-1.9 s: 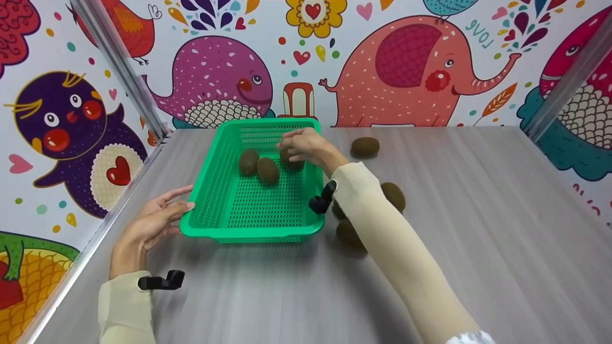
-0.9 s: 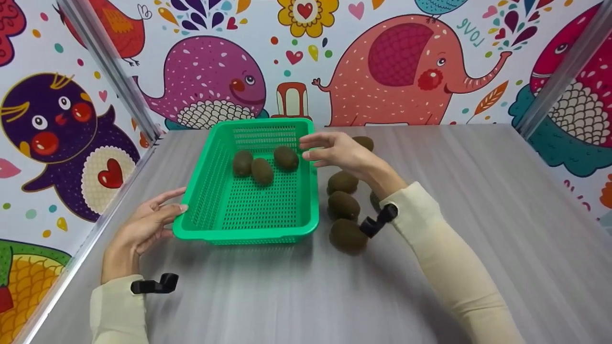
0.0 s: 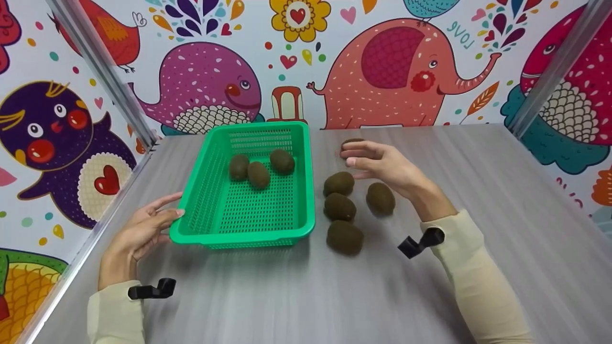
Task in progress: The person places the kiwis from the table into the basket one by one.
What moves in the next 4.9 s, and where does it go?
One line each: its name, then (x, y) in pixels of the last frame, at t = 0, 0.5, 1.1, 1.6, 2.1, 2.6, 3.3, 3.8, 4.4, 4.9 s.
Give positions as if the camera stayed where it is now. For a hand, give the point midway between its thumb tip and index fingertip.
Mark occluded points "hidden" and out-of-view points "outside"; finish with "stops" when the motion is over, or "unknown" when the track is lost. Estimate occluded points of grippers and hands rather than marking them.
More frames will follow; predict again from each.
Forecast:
brown kiwi: (381, 199) (381, 199) (381, 199) (381, 199) (381, 199) (380, 198) (380, 195) (375, 188) (365, 181) (359, 179)
right hand: (344, 160) (367, 163) (377, 168) (386, 172) (384, 184) (378, 194) (378, 192) (372, 186) (365, 179) (359, 176)

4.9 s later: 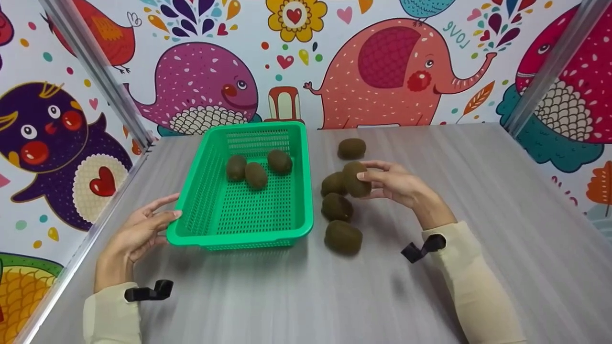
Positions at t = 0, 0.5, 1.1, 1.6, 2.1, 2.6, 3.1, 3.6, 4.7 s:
brown kiwi: (357, 179) (347, 169) (325, 163) (307, 162) (283, 170) (268, 180) (257, 172) (249, 167) (243, 174)
right hand: (357, 175) (348, 165) (324, 159) (306, 159) (280, 167) (266, 176) (252, 167) (244, 164) (239, 173)

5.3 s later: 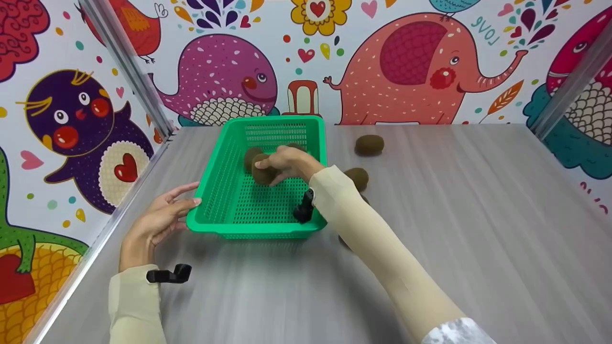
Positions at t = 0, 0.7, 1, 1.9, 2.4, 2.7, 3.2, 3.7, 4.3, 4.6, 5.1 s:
brown kiwi: (264, 169) (247, 180) stops
right hand: (267, 162) (254, 160) (257, 154) (308, 145) (336, 147) (349, 146) (359, 148) (367, 153) (365, 164) (363, 168) (358, 178)

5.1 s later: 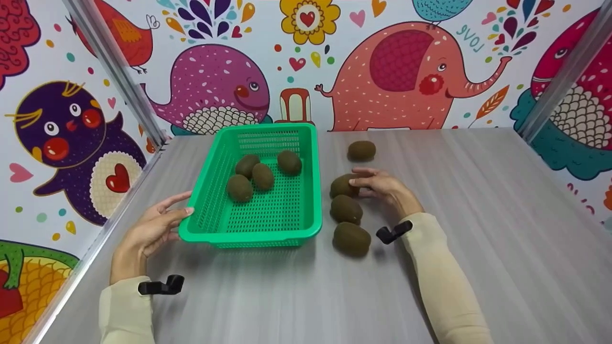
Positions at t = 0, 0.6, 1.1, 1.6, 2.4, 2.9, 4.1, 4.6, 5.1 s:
brown kiwi: (345, 186) (345, 186) (348, 174) (348, 168) (339, 162) (330, 163) (304, 173) (280, 176) (256, 188)
right hand: (351, 183) (350, 186) (354, 174) (353, 163) (344, 157) (334, 161) (305, 168) (278, 170) (252, 186)

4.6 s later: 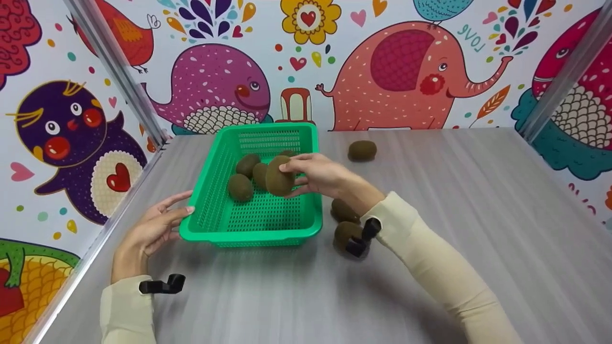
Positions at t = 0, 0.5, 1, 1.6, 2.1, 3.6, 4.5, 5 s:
brown kiwi: (280, 176) (257, 187) (247, 188) (243, 186) (244, 188) (258, 221) stops
right hand: (279, 170) (253, 185) (244, 184) (239, 181) (244, 179) (277, 166) (331, 172) (346, 175)

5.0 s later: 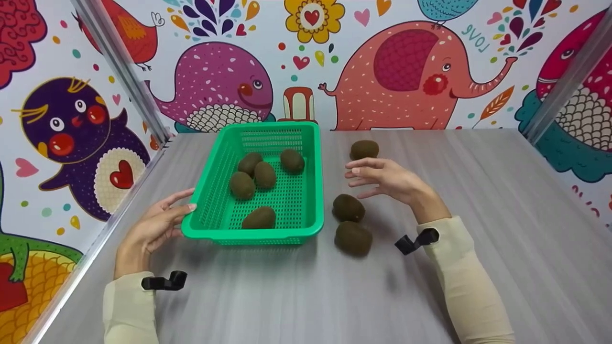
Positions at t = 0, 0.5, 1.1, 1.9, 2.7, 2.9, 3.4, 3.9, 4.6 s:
brown kiwi: (348, 208) (348, 208) (348, 208) (347, 209) (348, 207) (349, 204) (351, 189) (349, 182) (343, 176)
right hand: (348, 174) (354, 174) (355, 177) (343, 201) (346, 206) (348, 202) (352, 188) (349, 179) (343, 172)

